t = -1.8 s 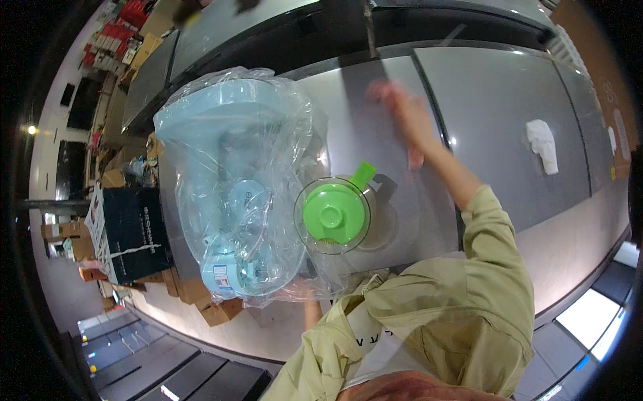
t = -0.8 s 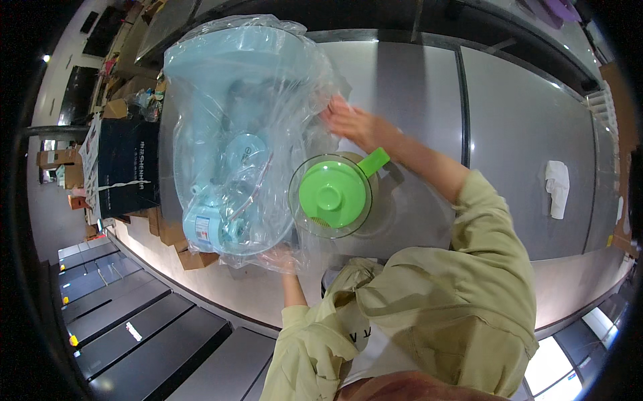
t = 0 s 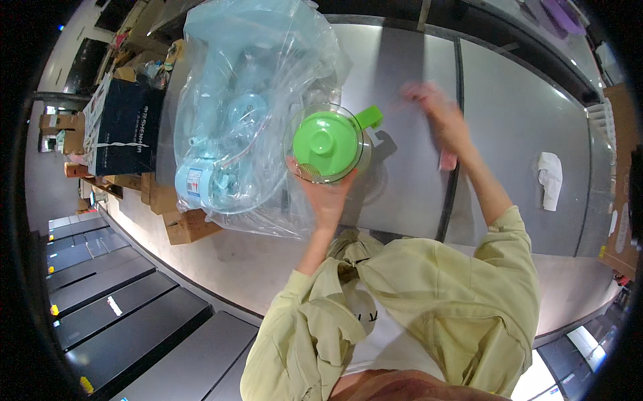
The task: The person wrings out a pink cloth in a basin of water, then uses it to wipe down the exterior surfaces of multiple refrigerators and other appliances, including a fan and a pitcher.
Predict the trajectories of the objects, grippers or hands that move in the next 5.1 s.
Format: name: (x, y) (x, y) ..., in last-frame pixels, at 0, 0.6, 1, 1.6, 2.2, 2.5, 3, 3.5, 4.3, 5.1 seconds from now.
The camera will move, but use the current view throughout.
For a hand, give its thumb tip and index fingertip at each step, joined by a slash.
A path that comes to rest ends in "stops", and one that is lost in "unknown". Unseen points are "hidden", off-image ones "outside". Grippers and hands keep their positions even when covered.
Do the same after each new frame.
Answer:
pink cloth: (434, 122) (429, 136) (429, 136) (429, 136) (422, 117) (407, 115) (376, 67) (347, 170) (379, 111) (351, 106)
glass pitcher with green lid and handle: (330, 145) (350, 129) (359, 78) (443, 55) (435, 54) stops
left hand: (358, 171)/(301, 150) (372, 152)/(317, 128) (382, 116)/(309, 85) (341, 180)/(341, 172) (299, 188)/(292, 179) (302, 193)/(297, 185) (308, 201)/(306, 194) (300, 192)/(297, 184) (302, 189)/(295, 177) (304, 193)/(299, 185)
right hand: (436, 114)/(430, 100) (409, 119)/(402, 95) (410, 72)/(400, 54) (479, 71)/(480, 55) (409, 120)/(404, 97) (403, 122)/(389, 104) (371, 50)/(373, 30) (337, 165)/(327, 149) (366, 102)/(370, 77) (339, 96)/(340, 84)

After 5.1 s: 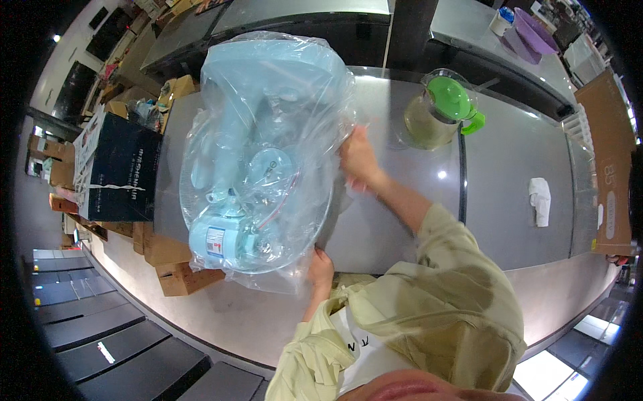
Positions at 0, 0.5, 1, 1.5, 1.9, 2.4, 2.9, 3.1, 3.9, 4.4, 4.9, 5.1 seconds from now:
pink cloth: (356, 160) (390, 168) (440, 186) (438, 187) (402, 206) (372, 226) (380, 222) (380, 222) (419, 199) (430, 182) (427, 104) (437, 95)
glass pitcher with green lid and handle: (440, 110) (440, 110) (440, 110) (440, 110) (440, 110) (440, 110) (428, 107) (410, 107) (400, 104) stops
left hand: (317, 249)/(310, 241) (315, 245)/(307, 234) (310, 245)/(304, 233) (310, 243)/(304, 230) (308, 245)/(301, 232) (308, 245)/(301, 231) (326, 249)/(314, 235) (334, 247)/(319, 232) (334, 248)/(319, 233) (335, 247)/(318, 234) (332, 250)/(313, 240) (332, 250)/(314, 239)
right hand: (345, 152)/(344, 139) (376, 167)/(376, 150) (437, 180)/(438, 163) (436, 179)/(442, 162) (402, 196)/(406, 181) (383, 211)/(384, 197) (452, 129)/(452, 121) (429, 132)/(429, 126) (407, 201)/(411, 176) (423, 184)/(426, 159) (420, 103)/(414, 88) (429, 86)/(429, 83)

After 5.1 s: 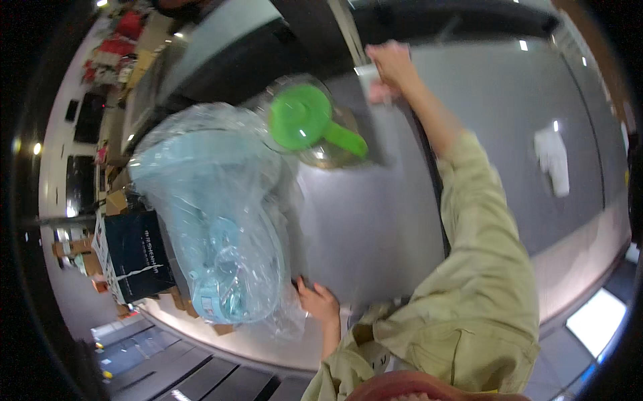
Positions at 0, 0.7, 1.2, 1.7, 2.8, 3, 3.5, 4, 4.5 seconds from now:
pink cloth: (386, 70) (505, 185) (528, 228) (489, 202) (585, 174) (542, 193) (497, 135) (577, 122) (402, 53)
white tissue roll: (552, 159) (552, 159) (552, 159) (552, 159) (544, 158) (523, 160) (421, 221) (410, 207) (414, 207)
left hand: (316, 284)/(297, 277) (311, 274)/(294, 267) (313, 272)/(295, 262) (312, 272)/(295, 260) (548, 182)/(555, 157) (513, 180)/(529, 159) (420, 208)/(383, 213) (405, 195)/(373, 195) (410, 204)/(381, 203)
right hand: (372, 65)/(371, 60) (467, 200)/(482, 173) (497, 223)/(501, 210) (471, 210)/(485, 191) (577, 174)/(586, 161) (548, 203)/(545, 182) (494, 157)/(492, 139) (559, 109)/(570, 111) (400, 66)/(394, 52)

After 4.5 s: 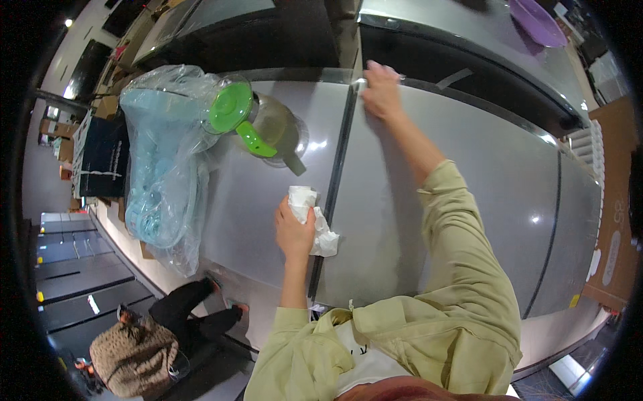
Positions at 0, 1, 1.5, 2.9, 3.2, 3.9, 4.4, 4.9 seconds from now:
pink cloth: (380, 80) (446, 173) (518, 262) (508, 238) (561, 196) (484, 135) (564, 153) (472, 148)
white tissue roll: (308, 216) (316, 220) (308, 242) stops
left hand: (310, 212)/(286, 199) (336, 204)/(304, 183) (296, 183)/(284, 167) (420, 242)/(409, 219) (421, 242)/(414, 224) (418, 245)/(416, 226) (417, 249)/(413, 230) (421, 245)/(418, 227)
right hand: (370, 91)/(372, 76) (438, 184)/(440, 159) (508, 252)/(523, 242) (510, 247)/(521, 238) (548, 193)/(552, 185) (487, 136)/(487, 126) (554, 153)/(556, 150) (471, 156)/(472, 140)

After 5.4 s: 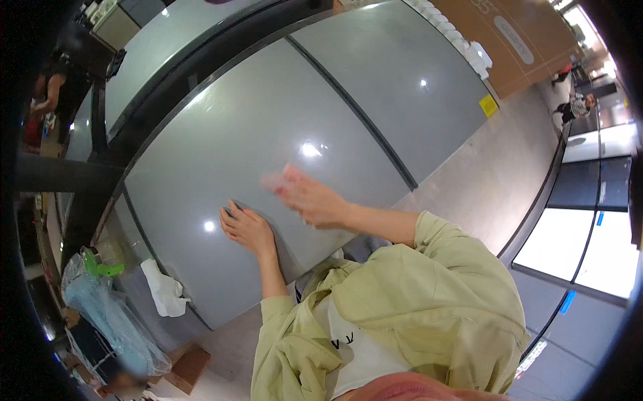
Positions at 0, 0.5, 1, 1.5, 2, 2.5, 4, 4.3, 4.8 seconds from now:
pink cloth: (288, 187) (347, 156) (449, 98) (436, 35) (386, 14) (279, 94) (345, 106) (267, 243) (305, 186)
left hand: (245, 211)/(230, 203) (245, 207)/(233, 198) (267, 187)/(249, 181) (301, 150)/(281, 140) (303, 161)/(283, 151) (298, 159)/(280, 149) (273, 255)/(266, 248) (253, 254)/(241, 249) (267, 197)/(273, 187)
right hand: (307, 195)/(290, 180) (347, 170)/(347, 149) (436, 96)/(448, 88) (413, 35)/(419, 27) (374, 29)/(372, 14) (297, 93)/(275, 86) (348, 129)/(338, 110) (280, 244)/(257, 240) (315, 156)/(283, 163)

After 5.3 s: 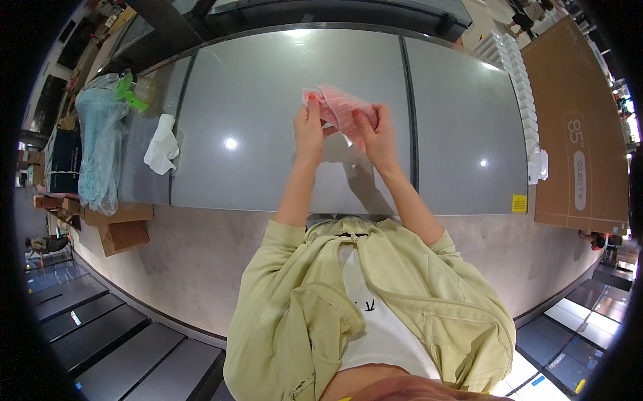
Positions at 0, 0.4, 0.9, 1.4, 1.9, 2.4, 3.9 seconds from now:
pink cloth: (342, 112) (332, 123) (386, 98) (263, 86) (248, 91) (369, 132) (344, 54)
left hand: (310, 96)/(328, 103) (313, 118)/(300, 103) (409, 112)/(405, 103) (291, 85)/(289, 91) (266, 94)/(255, 83) (341, 140)/(343, 122) (198, 182)/(187, 175)
right hand: (354, 115)/(358, 108) (451, 208)/(409, 223) (483, 363)/(489, 361) (482, 326)/(484, 328) (445, 335)/(448, 333) (501, 131)/(491, 136) (364, 58)/(357, 39)

